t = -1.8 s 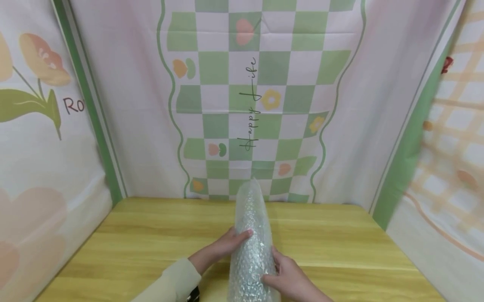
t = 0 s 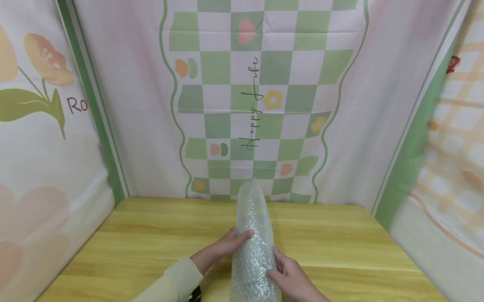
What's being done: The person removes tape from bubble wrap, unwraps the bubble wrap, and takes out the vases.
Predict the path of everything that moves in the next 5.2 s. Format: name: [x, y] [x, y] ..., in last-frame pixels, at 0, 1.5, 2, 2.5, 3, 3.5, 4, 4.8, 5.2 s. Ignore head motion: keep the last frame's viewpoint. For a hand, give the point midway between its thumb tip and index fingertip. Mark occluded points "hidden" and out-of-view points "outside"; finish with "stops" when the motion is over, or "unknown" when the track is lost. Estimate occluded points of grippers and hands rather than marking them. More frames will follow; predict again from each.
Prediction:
right hand: [279, 258] [282, 253] [283, 254] [284, 254] [283, 244] [279, 234] stops

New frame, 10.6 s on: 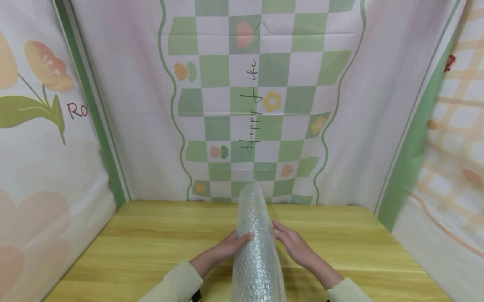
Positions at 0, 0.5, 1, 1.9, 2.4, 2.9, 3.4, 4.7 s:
right hand: [283, 224] [278, 216] [272, 219] [275, 219] [275, 219] [274, 218] [275, 218] [280, 219]

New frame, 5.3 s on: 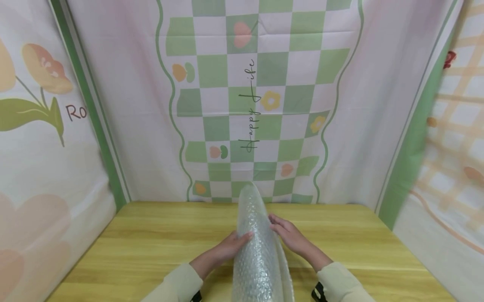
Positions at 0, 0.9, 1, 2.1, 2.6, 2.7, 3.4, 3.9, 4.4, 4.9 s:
right hand: [281, 218] [280, 208] [279, 207] [274, 210] [273, 211] [272, 212] [277, 211] [286, 212] [294, 216] [300, 221]

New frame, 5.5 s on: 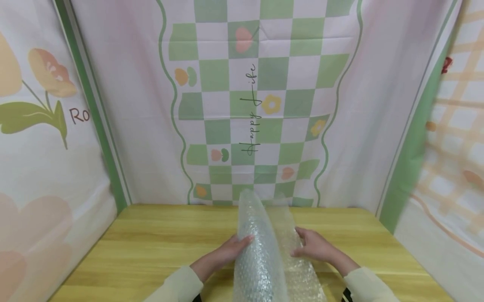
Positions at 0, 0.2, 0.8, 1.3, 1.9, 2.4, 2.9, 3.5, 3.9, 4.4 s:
right hand: [303, 241] [306, 245] [305, 251] [306, 249] [300, 250] [298, 259] stops

